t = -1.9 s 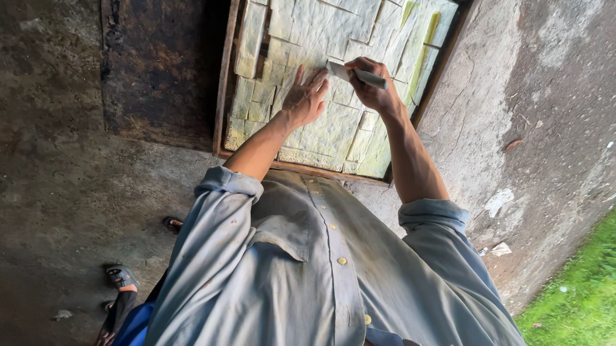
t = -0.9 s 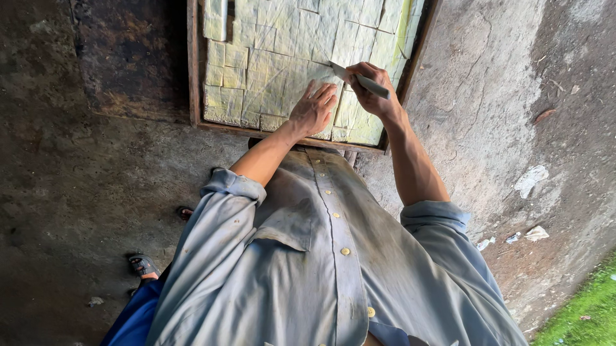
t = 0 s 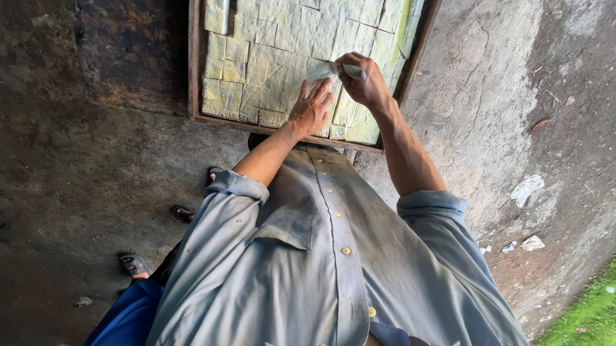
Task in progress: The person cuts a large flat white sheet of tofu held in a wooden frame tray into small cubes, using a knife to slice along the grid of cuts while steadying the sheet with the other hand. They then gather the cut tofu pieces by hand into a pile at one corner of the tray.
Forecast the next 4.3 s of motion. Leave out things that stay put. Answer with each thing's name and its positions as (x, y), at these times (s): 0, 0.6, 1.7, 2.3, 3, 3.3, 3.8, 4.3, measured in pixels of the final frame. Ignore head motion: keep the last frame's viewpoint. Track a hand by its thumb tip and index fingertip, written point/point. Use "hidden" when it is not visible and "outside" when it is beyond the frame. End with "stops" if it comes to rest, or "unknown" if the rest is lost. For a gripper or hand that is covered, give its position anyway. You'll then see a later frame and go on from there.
broad-bladed knife with grey handle: (346, 70) (360, 92) (377, 130) (383, 148) (391, 74) outside outside outside
left hand: (328, 113)/(331, 93) (338, 125)/(344, 109) (348, 143)/(354, 136) (352, 158)/(357, 146) (300, 68)/(302, 49) outside outside outside
right hand: (339, 67)/(337, 68) (352, 89)/(352, 86) (373, 127)/(370, 123) (380, 146)/(377, 143) (381, 69)/(378, 65) outside outside outside

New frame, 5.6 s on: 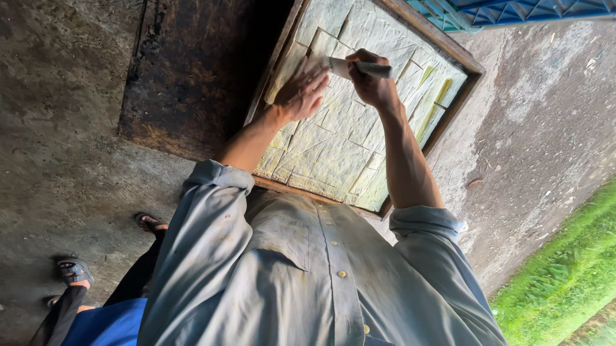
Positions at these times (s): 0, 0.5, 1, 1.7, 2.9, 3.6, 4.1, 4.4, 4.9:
broad-bladed knife with grey handle: (358, 68) (359, 92) (363, 104) (367, 136) (368, 165) (363, 160) (368, 179) (367, 188) (369, 187)
left hand: (325, 100)/(330, 75) (327, 117)/(331, 98) (327, 124)/(329, 104) (330, 157)/(337, 141) (332, 173)/(337, 155) (332, 172)/(337, 156) (333, 184)/(339, 170) (336, 194)/(342, 181) (339, 201)/(344, 190)
right hand: (349, 65)/(348, 61) (355, 88)/(353, 84) (357, 102)/(354, 98) (362, 133)/(360, 130) (363, 164)/(362, 159) (359, 158)/(357, 156) (365, 177)/(364, 173) (364, 186)/(363, 182) (365, 185)/(365, 181)

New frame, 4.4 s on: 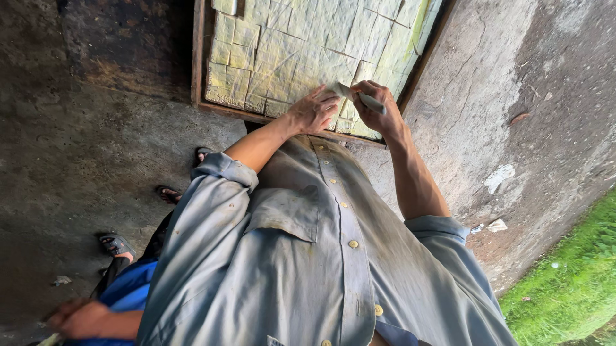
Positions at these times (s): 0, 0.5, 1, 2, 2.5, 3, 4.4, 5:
broad-bladed knife with grey handle: (359, 97) (363, 96) (367, 110) (372, 123) (373, 134) (380, 142) outside outside
left hand: (332, 121)/(338, 106) (337, 129)/(341, 117) (339, 130)/(344, 115) (341, 142)/(345, 130) (343, 144)/(347, 134) (348, 145)/(347, 137) outside outside
right hand: (354, 95)/(353, 90) (356, 94)/(357, 90) (362, 108)/(362, 106) (364, 121)/(365, 117) (369, 131)/(366, 128) (376, 141)/(374, 139) outside outside

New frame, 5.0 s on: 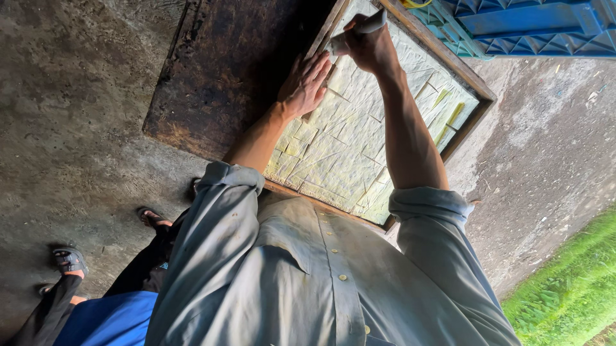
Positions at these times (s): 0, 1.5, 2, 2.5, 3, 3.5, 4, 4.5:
broad-bladed knife with grey handle: (354, 34) (363, 100) (366, 125) (363, 148) (364, 166) (375, 178) (364, 165) (358, 164)
left hand: (329, 89)/(333, 56) (334, 123)/(340, 98) (331, 134)/(337, 112) (332, 160)/(337, 142) (332, 176)/(337, 160) (329, 181)/(335, 165) stops
right hand: (345, 27)/(344, 27) (358, 98)/(357, 93) (362, 122)/(360, 117) (360, 146)/(359, 143) (360, 164)/(359, 161) (370, 173)/(369, 169) (361, 163)/(359, 161) (358, 164)/(356, 161)

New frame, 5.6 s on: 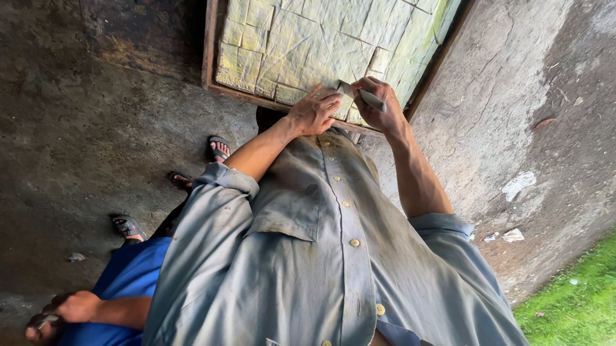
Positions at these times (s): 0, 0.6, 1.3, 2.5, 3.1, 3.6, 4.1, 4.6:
broad-bladed knife with grey handle: (359, 94) (369, 113) (376, 131) outside outside outside outside outside
left hand: (331, 122)/(338, 104) (343, 140)/(348, 127) (343, 140)/(349, 124) outside outside outside (291, 8)/outside (302, 39)/(305, 8)
right hand: (356, 93)/(354, 88) (365, 111)/(363, 107) (373, 129)/(373, 129) outside outside outside outside outside

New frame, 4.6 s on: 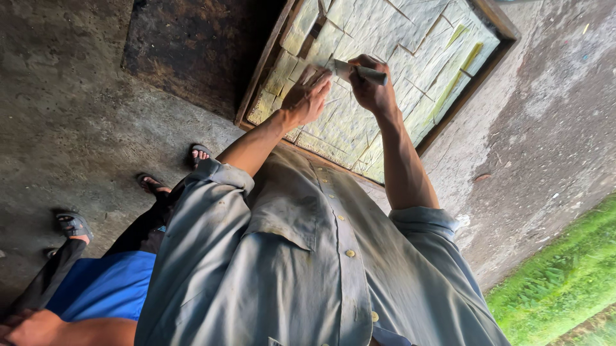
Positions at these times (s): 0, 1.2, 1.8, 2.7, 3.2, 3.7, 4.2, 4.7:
broad-bladed knife with grey handle: (356, 71) (349, 91) (352, 116) (355, 160) (359, 177) (383, 151) (340, 14) (326, 0)
left hand: (326, 98)/(334, 74) (320, 117)/(328, 94) (326, 125)/(331, 112) (324, 159)/(328, 151) (327, 177)/(335, 167) (318, 134)/(327, 123) (299, 72)/(303, 39) (297, 72)/(305, 41)
right hand: (352, 70)/(350, 64) (346, 87)/(345, 87) (350, 116)/(348, 112) (352, 158)/(351, 154) (356, 174)/(355, 173) (375, 148)/(372, 144) (329, 3)/(329, 0) outside

